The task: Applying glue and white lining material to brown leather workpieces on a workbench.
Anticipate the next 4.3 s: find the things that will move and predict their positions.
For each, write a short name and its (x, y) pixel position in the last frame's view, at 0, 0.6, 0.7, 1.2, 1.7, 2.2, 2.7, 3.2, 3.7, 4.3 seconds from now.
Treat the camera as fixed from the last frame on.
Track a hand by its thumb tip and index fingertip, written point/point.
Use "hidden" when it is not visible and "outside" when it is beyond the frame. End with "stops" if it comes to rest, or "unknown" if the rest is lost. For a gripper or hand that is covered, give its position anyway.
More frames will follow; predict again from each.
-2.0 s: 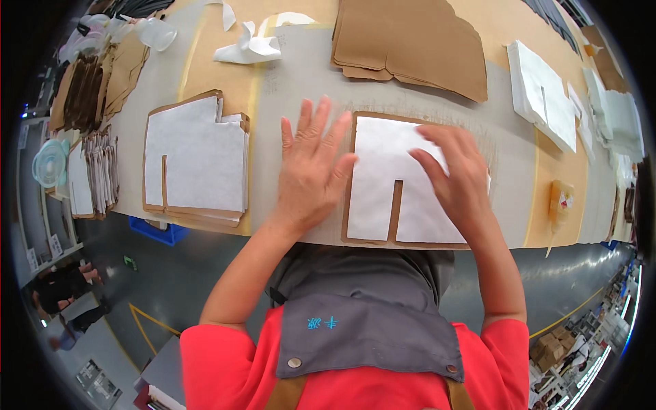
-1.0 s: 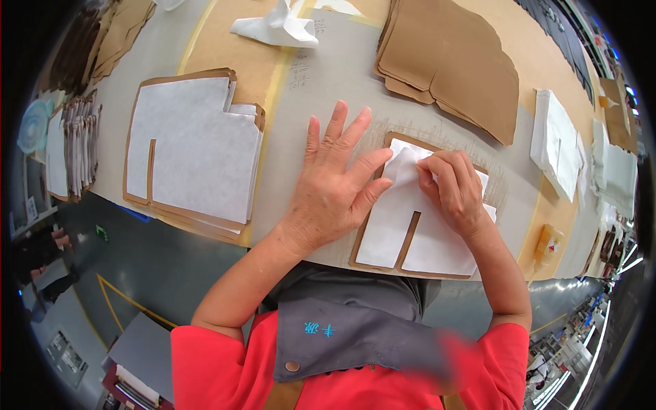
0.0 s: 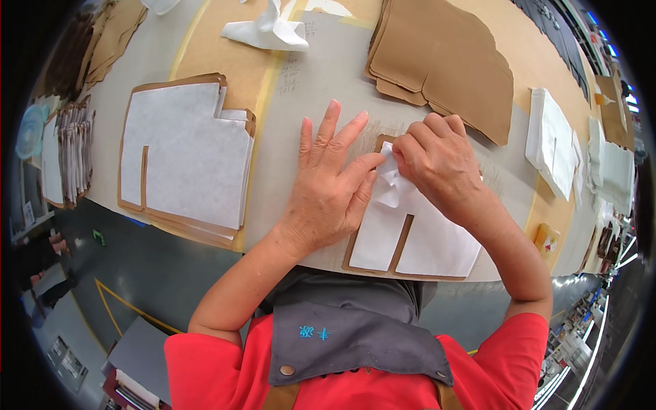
white slotted lining sheet: (422, 215) (422, 214) (422, 215) (425, 213) (426, 213) (427, 213) (427, 213) (443, 267) (534, 296) (517, 240)
left hand: (369, 177)/(379, 163) (364, 173)/(378, 162) (363, 173)/(377, 162) (365, 175)/(384, 166) (372, 176)/(383, 165) (389, 169)/(387, 160) (375, 166)/(389, 164) (381, 173)/(385, 156) (380, 157)/(387, 138) (381, 241)/(408, 234)
right hand: (410, 152)/(414, 154) (417, 160)/(419, 160) (420, 163)/(421, 161) (436, 182)/(438, 145) (423, 178)/(429, 166) (420, 188)/(421, 151) (415, 179)/(416, 162) (458, 284)/(464, 291) (571, 295)/(585, 279) (527, 199)/(538, 177)

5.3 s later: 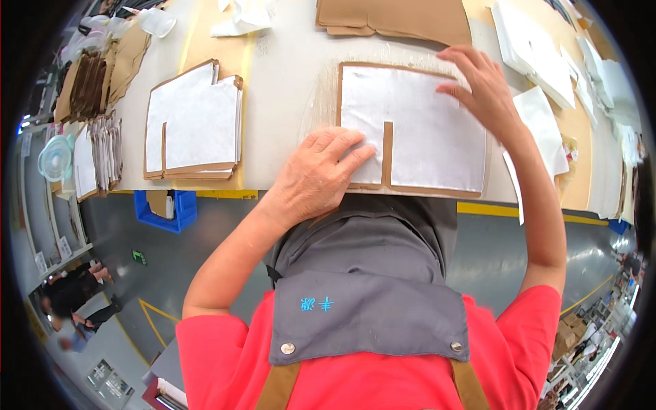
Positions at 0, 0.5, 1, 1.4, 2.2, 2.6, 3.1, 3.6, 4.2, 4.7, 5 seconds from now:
brown leather piece with white lining: (412, 130) (412, 130) (412, 130) (412, 130) (412, 130) (412, 130) (415, 133) (410, 130) (413, 124) (192, 127) (181, 129)
left hand: (343, 167)/(370, 149) (345, 121)/(361, 92) (326, 97)/(354, 70) (341, 195)/(370, 179) (358, 190)/(375, 150) (371, 214)/(385, 163) (427, 223)/(445, 169) (426, 252)/(452, 202) (350, 131)/(306, 77) (165, 138)/(169, 114) (148, 150)/(147, 139)
right hand: (440, 88)/(443, 57) (385, 113)/(374, 85) (387, 94)/(376, 71) (403, 198)/(382, 178) (424, 124)/(419, 92) (427, 87)/(434, 65) (423, 91)/(438, 76) (432, 91)/(442, 85) (457, 89)/(465, 84) (268, 36)/(280, 39) (198, 68)/(211, 69)

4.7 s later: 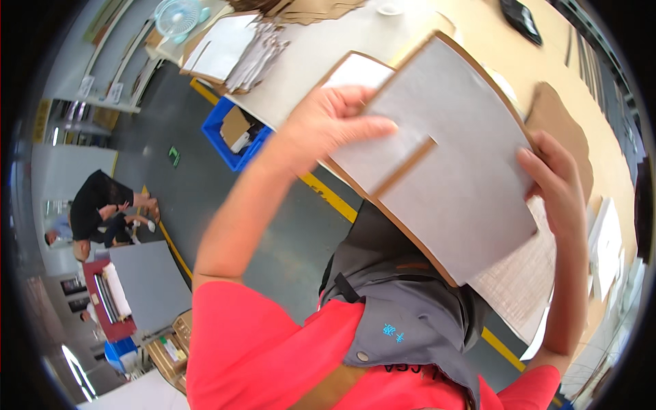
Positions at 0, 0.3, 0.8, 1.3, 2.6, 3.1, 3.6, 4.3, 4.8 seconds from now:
brown leather piece with white lining: (451, 164) (376, 119) stops
plain brown leather piece: (564, 133) (564, 133) (564, 133) (564, 133) (564, 155) (535, 171) (572, 257) (512, 261) (502, 245)
left hand: (392, 128)/(398, 106) (314, 99)/(315, 86) (309, 149)/(333, 127) (292, 148)/(324, 120) (531, 199)/(544, 183) (514, 156)/(522, 164) (537, 307)/(558, 302) (518, 286)/(537, 274) (481, 215)/(496, 171)
right hand: (521, 148)/(516, 150) (422, 83)/(425, 92) (428, 94)/(437, 98) (549, 141)/(549, 137) (591, 150)/(582, 140) (505, 249)/(507, 244) (572, 240)/(587, 218) (541, 293)/(539, 268) (529, 278)/(547, 268)

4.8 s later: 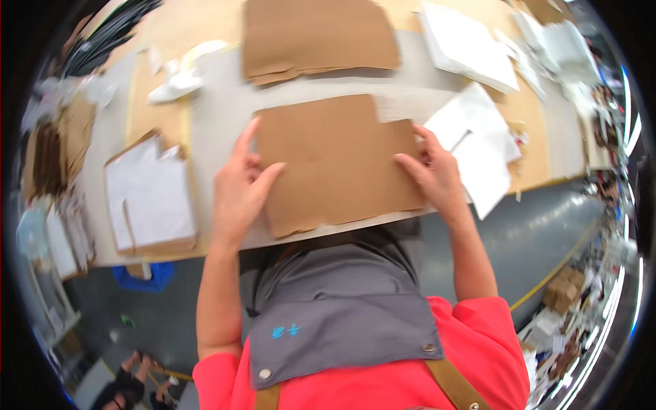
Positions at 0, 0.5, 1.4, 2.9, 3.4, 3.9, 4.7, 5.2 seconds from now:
amber glue squeeze bottle: (519, 138) (515, 150) (544, 173) (293, 115) (326, 120) (386, 118) (450, 116) (462, 138)
left hand: (278, 170)/(254, 123) (310, 173)/(316, 146) (340, 195)/(333, 140) unknown
right hand: (401, 158)/(413, 129) (511, 132)/(508, 136) (567, 188)/(545, 148) (330, 186)/(364, 82) (348, 194)/(387, 95) (386, 181)/(439, 102) (460, 142)/(484, 109) (465, 167)/(490, 128)

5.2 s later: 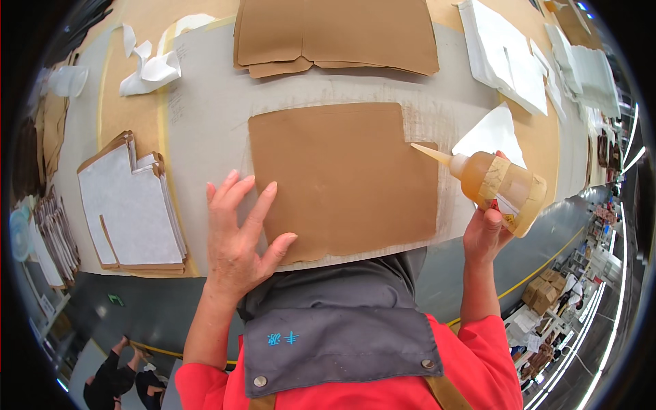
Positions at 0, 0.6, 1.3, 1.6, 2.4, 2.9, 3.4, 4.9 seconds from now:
amber glue squeeze bottle: (501, 190) (512, 204) (501, 252) (496, 252) (447, 252) (474, 213) (428, 214) (482, 194)
left hand: (290, 233)/(272, 189) (289, 230)/(272, 191) (283, 224)/(270, 186) (280, 223)/(270, 185) (290, 222)/(279, 184) (280, 218)/(276, 192) (282, 221)/(280, 195) (271, 217)/(271, 193)
right hand: (493, 215)/(520, 163) (512, 223)/(531, 184) (500, 272)/(514, 233) (501, 270)/(508, 233) (455, 277)/(461, 223) (486, 255)/(486, 173) (397, 271)/(457, 156) (501, 227)/(486, 161)

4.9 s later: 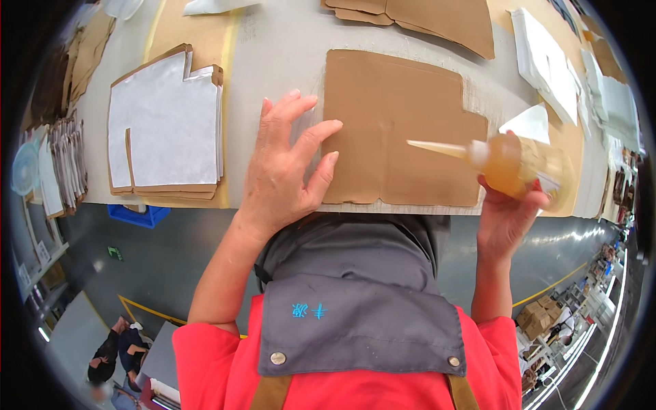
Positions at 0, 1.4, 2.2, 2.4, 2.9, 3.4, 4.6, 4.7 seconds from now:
amber glue squeeze bottle: (526, 169) (461, 195) (460, 55) (461, 60) (457, 114) (443, 186) (490, 83) (512, 101)
left hand: (325, 154)/(334, 127) (323, 148)/(334, 121) (301, 144)/(313, 117) (303, 145)/(314, 117) (303, 141)/(314, 117) (303, 138)/(312, 113) (296, 146)/(309, 119) (300, 146)/(313, 119)
right hand: (544, 196)/(528, 144) (464, 227)/(472, 156) (474, 60)/(455, 43) (475, 63)/(457, 48) (474, 124)/(456, 104) (443, 229)/(449, 136) (490, 96)/(496, 64) (514, 115)/(518, 85)

